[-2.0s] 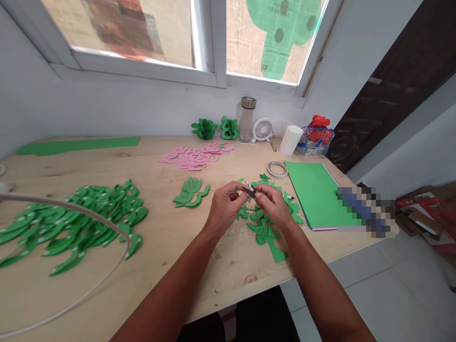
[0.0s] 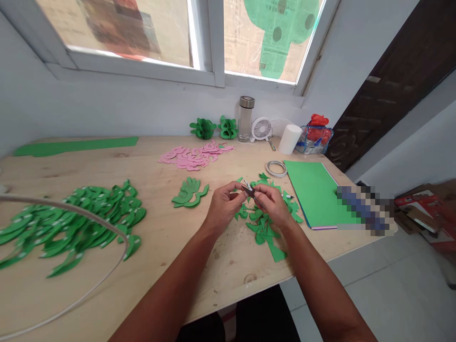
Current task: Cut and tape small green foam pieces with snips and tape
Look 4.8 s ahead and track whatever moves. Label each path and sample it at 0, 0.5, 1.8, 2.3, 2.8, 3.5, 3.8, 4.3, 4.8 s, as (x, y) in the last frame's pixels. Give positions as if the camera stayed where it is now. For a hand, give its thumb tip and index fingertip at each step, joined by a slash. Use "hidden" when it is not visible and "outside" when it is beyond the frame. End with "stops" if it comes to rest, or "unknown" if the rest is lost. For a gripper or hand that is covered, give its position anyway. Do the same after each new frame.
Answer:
small blue-handled thread snips: (249, 191) (249, 191) (253, 191) (253, 190) (253, 190) (258, 185) (260, 184) (266, 181) (273, 178)
left hand: (251, 194)/(249, 195) (251, 194)/(249, 196) (248, 194)/(248, 194) (248, 194)/(246, 194) (248, 193)/(245, 194) (247, 190)/(246, 185) (245, 189)/(244, 183) (238, 182)/(234, 173) (247, 183)/(228, 160)
right hand: (254, 194)/(254, 200) (254, 194)/(255, 200) (248, 197)/(247, 198) (248, 196)/(247, 197) (249, 195)/(249, 197) (253, 189)/(254, 189) (255, 188)/(255, 189) (260, 184)/(260, 187) (267, 180)/(267, 185)

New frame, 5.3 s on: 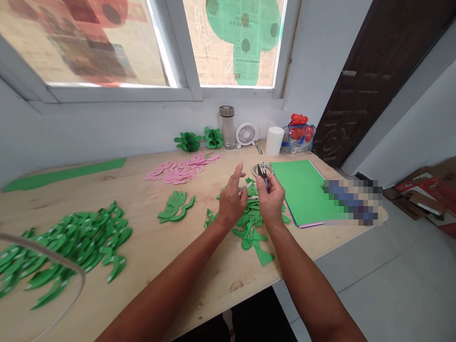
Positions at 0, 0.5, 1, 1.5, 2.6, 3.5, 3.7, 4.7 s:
small blue-handled thread snips: (264, 177) (262, 176) (246, 185) (229, 202) (220, 215) (220, 218) (220, 216) (222, 210)
thin white tape roll: (229, 202) (234, 201) (240, 199) stops
left hand: (245, 189)/(241, 164) (255, 204)/(258, 181) (213, 206)/(210, 213) (198, 209)/(200, 207) (202, 214)/(206, 212) (204, 216)/(205, 219) (202, 216)/(203, 219) (211, 220)/(211, 221)
right hand: (258, 178)/(257, 180) (256, 179)/(256, 182) (242, 187)/(243, 190) (225, 209)/(229, 209) (219, 224)/(222, 222) (217, 227)/(222, 225) (218, 224)/(223, 223) (215, 219)/(218, 219)

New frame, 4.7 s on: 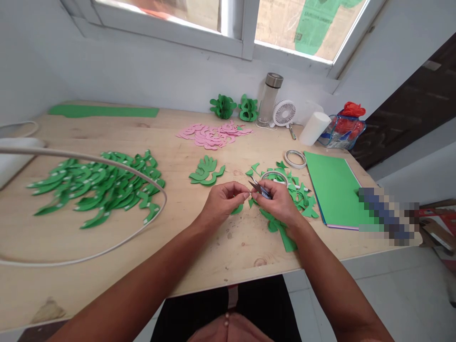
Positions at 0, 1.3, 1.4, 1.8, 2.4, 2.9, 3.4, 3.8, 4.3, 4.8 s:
curved green foam piece: (237, 209) (237, 209) (237, 209) (237, 196) (244, 191) (238, 179) (243, 180) (243, 181) stops
left hand: (251, 195)/(249, 196) (242, 205)/(232, 207) (240, 209)/(232, 208) (229, 198)/(226, 204) (247, 190)/(239, 191) (249, 194)/(241, 188) (251, 196)/(247, 195) (251, 197)/(247, 195) stops

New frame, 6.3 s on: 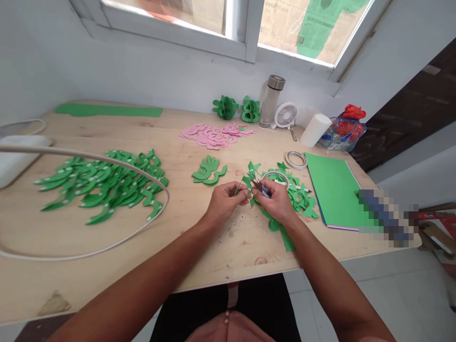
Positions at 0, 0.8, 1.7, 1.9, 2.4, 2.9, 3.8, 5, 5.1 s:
small blue-handled thread snips: (261, 186) (264, 185) (273, 180) (272, 180) (275, 178) (280, 176) stops
curved green foam piece: (248, 179) (252, 181) (257, 192) (257, 195) (256, 197) (216, 159) hidden hidden hidden
left hand: (253, 192)/(248, 195) (256, 193)/(252, 194) (257, 199)/(254, 201) (258, 199)/(253, 204) (257, 203)/(252, 208) (222, 171)/(219, 177) (107, 185)/(104, 182) (102, 181)/(110, 175) (111, 178)/(117, 172)
right hand: (253, 193)/(254, 193) (257, 190)/(258, 192) (263, 182)/(268, 188) (261, 184)/(267, 189) (263, 182)/(266, 186) (269, 178)/(268, 179) stops

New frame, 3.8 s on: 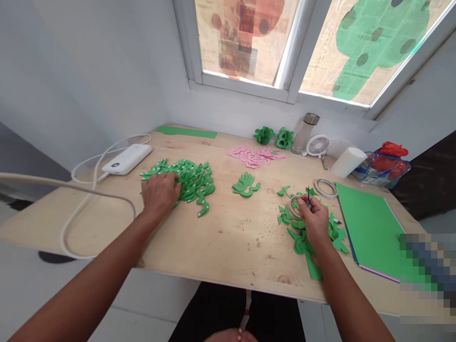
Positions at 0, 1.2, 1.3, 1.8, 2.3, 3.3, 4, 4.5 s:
small blue-handled thread snips: (309, 199) (309, 199) (309, 199) (309, 198) (309, 199) (297, 191) (283, 187) (275, 194)
curved green foam piece: (252, 190) (252, 190) (252, 190) (252, 190) (252, 190) (268, 187) (267, 195) (263, 201)
left hand: (181, 184)/(178, 181) (180, 180)/(183, 177) (186, 180)/(188, 176) (238, 187)/(241, 187) (248, 194)/(249, 194) (260, 188)/(264, 186) (263, 194)/(264, 190) (265, 198)/(263, 192)
right hand: (298, 199)/(297, 200) (299, 200)/(297, 201) (299, 199)/(297, 201) (299, 199)/(296, 201) (300, 197)/(298, 201) (287, 192)/(286, 199) (273, 189)/(275, 196) (268, 196)/(269, 202)

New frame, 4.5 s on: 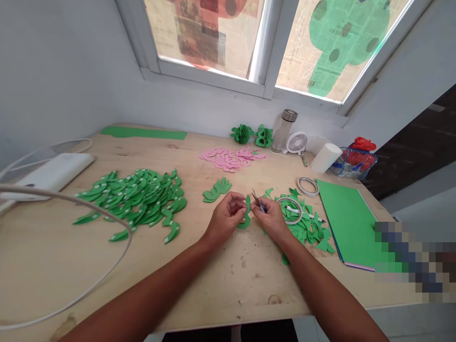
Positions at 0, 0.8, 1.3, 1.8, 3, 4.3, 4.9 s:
small blue-handled thread snips: (259, 202) (255, 204) (252, 204) (252, 205) (249, 209) stops
curved green foam piece: (247, 213) (238, 213) (241, 216) (238, 217) (236, 213) hidden hidden
left hand: (249, 210)/(245, 202) (241, 204)/(243, 202) (242, 206)/(246, 203) (243, 203)/(243, 201) (243, 205)/(242, 200) (240, 209)/(245, 210) (238, 209)/(244, 207)
right hand: (251, 206)/(253, 212) (250, 209)/(251, 200) (248, 211)/(249, 202) (247, 212)/(248, 205) (246, 215)/(249, 211) stops

